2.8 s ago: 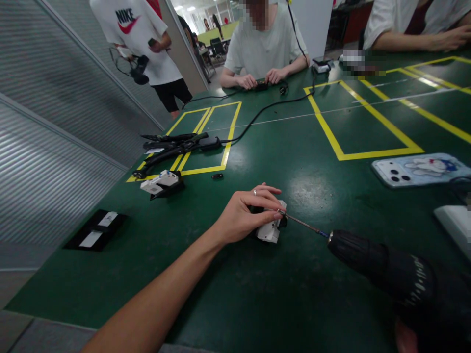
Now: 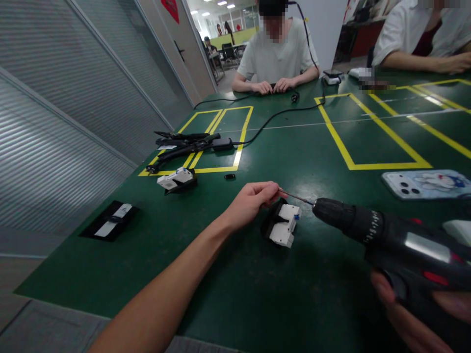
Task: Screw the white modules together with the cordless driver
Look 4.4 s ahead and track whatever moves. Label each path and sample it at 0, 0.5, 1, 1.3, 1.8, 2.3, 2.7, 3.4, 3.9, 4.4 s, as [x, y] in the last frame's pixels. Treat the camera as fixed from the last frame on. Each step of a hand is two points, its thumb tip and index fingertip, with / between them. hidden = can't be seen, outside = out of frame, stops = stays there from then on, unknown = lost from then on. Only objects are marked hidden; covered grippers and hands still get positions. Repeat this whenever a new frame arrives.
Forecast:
black cordless driver: hidden hidden [323, 234] [318, 234] [328, 255] stops
small black plastic clip: hidden [244, 183] [247, 185] [251, 188] [255, 187] [261, 186] [265, 186] [261, 187] [267, 188] [251, 183]
left hand: [278, 185]/[285, 198] [248, 165]/[251, 180] [248, 166]/[252, 178] [253, 169]/[257, 180] [284, 186]/[280, 212] [294, 202]/[292, 226] [269, 195]/[279, 178] [266, 190]/[276, 186] [270, 200]/[283, 192] [256, 175]/[263, 171]

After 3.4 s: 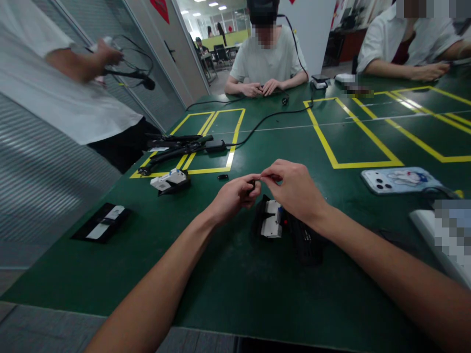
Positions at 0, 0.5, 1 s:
left hand: [256, 188]/[265, 184] [260, 197]/[271, 189] [247, 175]/[253, 171]

